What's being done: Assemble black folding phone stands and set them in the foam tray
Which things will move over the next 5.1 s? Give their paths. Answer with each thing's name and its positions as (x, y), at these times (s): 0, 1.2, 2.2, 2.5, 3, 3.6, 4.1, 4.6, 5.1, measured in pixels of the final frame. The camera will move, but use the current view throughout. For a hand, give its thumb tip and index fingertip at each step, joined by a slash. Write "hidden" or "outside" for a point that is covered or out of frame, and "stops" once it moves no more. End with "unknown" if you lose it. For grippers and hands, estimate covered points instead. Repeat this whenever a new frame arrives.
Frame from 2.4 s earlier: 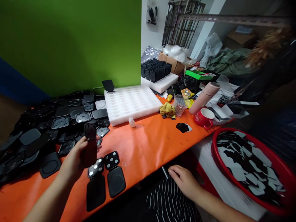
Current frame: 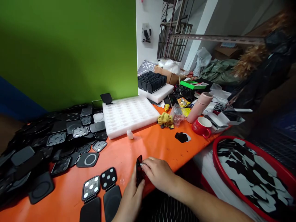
black folding phone stand: (139, 171) (135, 178) (131, 180) (136, 185) (131, 186) (125, 189) (132, 194) (123, 185) (123, 184)
slim metal scraping tool: (142, 164) (137, 170) (143, 179) (147, 183) (145, 182) (140, 187) (151, 201) (140, 180) (132, 172)
left hand: (144, 179)/(140, 164) (140, 190)/(136, 169) (131, 185)/(135, 171) (132, 193)/(140, 175) (132, 183)/(135, 172) (127, 185)/(126, 177) (134, 197)/(137, 185) (124, 174)/(122, 163) (134, 205)/(130, 182)
right hand: (144, 167)/(143, 169) (135, 172)/(134, 180) (139, 172)/(141, 182) (142, 174)/(144, 183) (142, 171)/(138, 183) (137, 180)/(135, 188) (141, 176)/(140, 186) (134, 181)/(137, 186) (128, 174)/(133, 176)

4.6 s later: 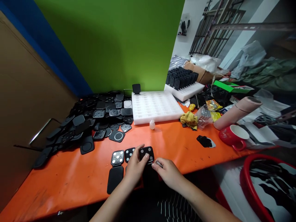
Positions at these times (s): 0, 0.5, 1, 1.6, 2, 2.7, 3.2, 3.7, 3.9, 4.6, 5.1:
black folding phone stand: (147, 162) (143, 162) (151, 155) stops
black folding phone stand: (114, 135) (114, 135) (115, 134) (115, 142) (117, 158) (139, 165) (142, 168) (144, 163) (144, 165) (147, 168) (147, 169)
slim metal scraping tool: (159, 164) (151, 156) (162, 147) (162, 148) (153, 156) (145, 159) (149, 165) (146, 169) (147, 170) (152, 172) (153, 172)
left hand: (147, 154)/(145, 145) (149, 183)/(149, 163) (119, 149)/(124, 138) (112, 141)/(116, 138) (116, 156)/(114, 161) (144, 170)/(141, 156) (146, 174)/(144, 158) (149, 173)/(148, 158) (150, 175)/(150, 162) (151, 177)/(146, 157) (150, 174)/(146, 156)
right hand: (153, 163)/(155, 168) (148, 156)/(151, 160) (160, 147)/(159, 150) (159, 148)/(158, 150) (153, 148)/(150, 154) (145, 160)/(145, 163) (143, 171)/(148, 168) (143, 173)/(147, 172) (144, 173)/(148, 173) (147, 174)/(150, 176) (147, 173)/(151, 177)

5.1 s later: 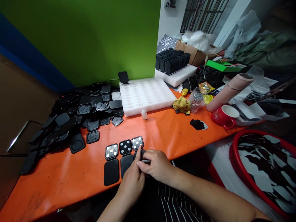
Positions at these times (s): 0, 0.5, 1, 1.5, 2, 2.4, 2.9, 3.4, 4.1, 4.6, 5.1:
black folding phone stand: (141, 158) (141, 156) (145, 161) (141, 160) (146, 172) (135, 162) (149, 177) (150, 161) (153, 148) (153, 144) (153, 144)
black folding phone stand: (93, 136) (93, 136) (93, 136) (93, 136) (93, 136) (93, 136) (93, 136) (93, 136) (93, 136) (94, 131) (83, 144)
slim metal scraping tool: (146, 161) (145, 161) (149, 164) (152, 167) (156, 170) (150, 165) (159, 177) (163, 163) (159, 142) (163, 137) (165, 135)
left hand: (143, 164)/(139, 147) (144, 165)/(141, 148) (143, 172)/(143, 150) (144, 165)/(144, 152) (141, 180)/(148, 163) (137, 162)/(138, 160) (145, 182)/(151, 169) (150, 155)/(151, 150) (152, 169)/(158, 167) (99, 134)/(92, 129) (75, 147)/(57, 138)
right hand: (139, 163)/(144, 166) (141, 164)/(144, 165) (147, 153)/(147, 159) (148, 151)/(147, 162) (150, 160)/(150, 169) (148, 157)/(143, 167) (153, 163)/(151, 170) (159, 162)/(162, 167) (155, 143)/(158, 145) (159, 136)/(159, 139) (163, 135)/(162, 133)

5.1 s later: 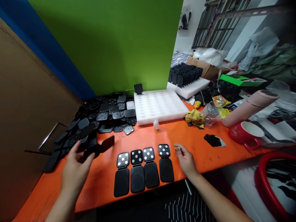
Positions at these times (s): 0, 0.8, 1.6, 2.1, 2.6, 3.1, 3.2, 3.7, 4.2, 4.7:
black folding phone stand: (99, 149) (152, 173) (155, 169) (158, 176) (162, 182) (159, 177) (161, 180) (155, 176) (164, 190) (167, 175)
slim metal scraping tool: (179, 149) (156, 169) (156, 163) (162, 168) (167, 173) (166, 176) (166, 177) (165, 181) (169, 193) (182, 174)
left hand: (95, 151)/(81, 141) (152, 185)/(149, 165) (154, 179)/(150, 159) (157, 190)/(150, 162) (156, 192)/(158, 169) (155, 182)/(158, 168) (154, 187)/(160, 171) (152, 179)/(154, 172) (155, 195)/(162, 182) (164, 173)/(164, 167)
right hand: (177, 149)/(175, 147) (158, 172)/(155, 174) (154, 173)/(155, 174) (160, 165)/(157, 173) (161, 171)/(163, 180) (162, 169)/(164, 181) (163, 171)/(165, 183) (163, 170)/(159, 181) (163, 180)/(162, 187) (174, 177)/(175, 179)

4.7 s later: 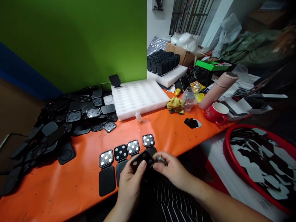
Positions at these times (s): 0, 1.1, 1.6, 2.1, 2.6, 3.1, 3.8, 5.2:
black folding phone stand: (142, 165) (159, 144) stops
black folding phone stand: (110, 126) (109, 125) (104, 126) (115, 145) (134, 178) (138, 166) (138, 162) (138, 160)
slim metal scraping tool: (161, 160) (173, 134) (172, 136) (175, 134) (147, 160) (145, 159) (143, 159) (142, 164)
left hand: (144, 163)/(145, 157) (114, 127)/(106, 123) (113, 132)/(97, 121) unknown
right hand: (154, 165)/(155, 166) (170, 132)/(169, 134) (168, 134)/(168, 136) (171, 133)/(170, 132) (147, 160)/(144, 162) (143, 160)/(143, 164) (138, 165)/(141, 164) (138, 167)/(142, 169)

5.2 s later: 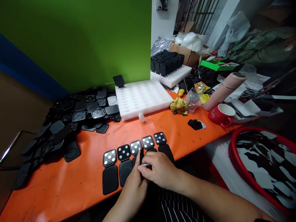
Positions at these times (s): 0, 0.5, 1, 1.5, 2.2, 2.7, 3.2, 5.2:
black folding phone stand: (141, 160) (145, 166) (137, 166) (143, 177) (141, 171) (153, 170) (173, 144) (174, 145)
slim metal scraping tool: (145, 165) hidden hidden hidden hidden hidden (185, 143) hidden
left hand: (147, 168)/(143, 151) (143, 179)/(142, 154) (142, 164)/(143, 157) (139, 184)/(146, 165) (141, 171)/(145, 161) (150, 175)/(158, 162) (169, 151)/(168, 140) (90, 137)/(104, 134)
right hand: (141, 167)/(145, 170) (145, 157)/(147, 162) (146, 154)/(145, 165) (146, 165)/(150, 173) (146, 165)/(146, 171) (159, 155)/(160, 163) (178, 144)/(179, 149) unknown

